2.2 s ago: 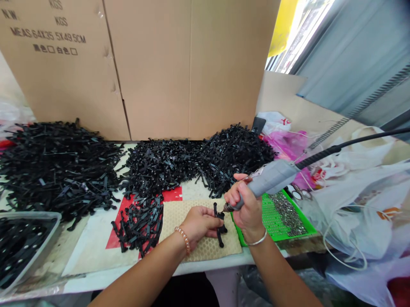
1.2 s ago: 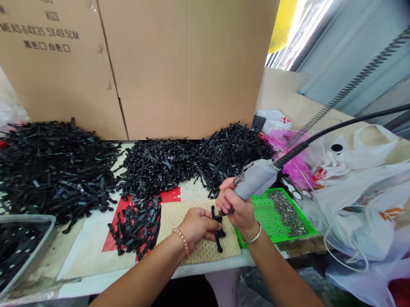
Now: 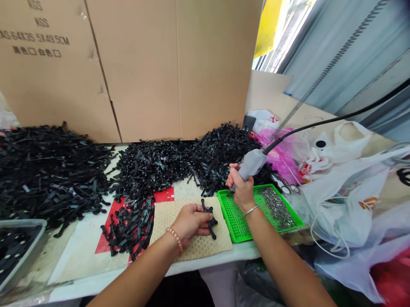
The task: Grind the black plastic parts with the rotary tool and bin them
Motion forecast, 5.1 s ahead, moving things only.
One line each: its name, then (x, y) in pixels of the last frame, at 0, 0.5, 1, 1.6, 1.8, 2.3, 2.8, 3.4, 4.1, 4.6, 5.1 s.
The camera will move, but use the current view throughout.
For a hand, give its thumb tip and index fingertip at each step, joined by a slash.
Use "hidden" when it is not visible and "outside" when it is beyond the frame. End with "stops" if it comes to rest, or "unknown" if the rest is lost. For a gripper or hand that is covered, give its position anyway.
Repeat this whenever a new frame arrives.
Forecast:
grey corded rotary tool: (249, 167) (248, 168) (264, 167) (263, 192) (258, 194) (257, 195) (258, 196) (258, 198) (270, 194) (262, 183) (257, 177)
right hand: (231, 169)/(231, 166) (230, 169)/(230, 168) (241, 167)/(243, 158) (234, 194)/(231, 187) (230, 196)/(228, 189) (230, 196)/(228, 189) (230, 198)/(228, 190) (229, 199)/(228, 192) (237, 193)/(236, 184) unknown

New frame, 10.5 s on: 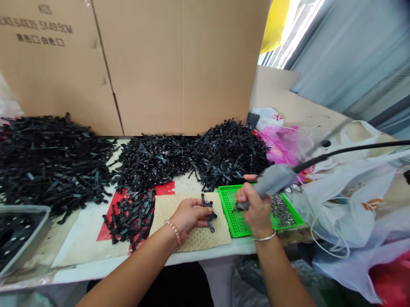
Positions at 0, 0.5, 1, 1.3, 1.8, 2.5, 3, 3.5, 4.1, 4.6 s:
grey corded rotary tool: (269, 184) (258, 189) (252, 188) (251, 188) (250, 189) (232, 193) (264, 172) (250, 163) stops
right hand: (241, 184)/(243, 179) (232, 189)/(232, 183) (228, 188)/(229, 183) (228, 188)/(229, 182) (225, 191)/(227, 183) (208, 205)/(208, 193) (245, 169)/(247, 166) (233, 164)/(235, 161) stops

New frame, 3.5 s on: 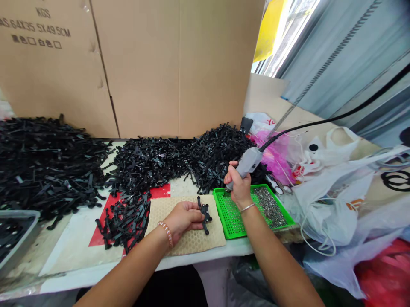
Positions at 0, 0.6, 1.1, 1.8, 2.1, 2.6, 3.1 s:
grey corded rotary tool: (245, 165) (244, 167) (244, 166) (243, 167) (243, 167) (245, 168) (246, 180)
right hand: (229, 166)/(231, 164) (228, 167)/(230, 165) (227, 168)/(229, 166) (227, 168)/(228, 167) (226, 169)/(228, 167) (229, 168)/(230, 167) (221, 181)/(223, 175)

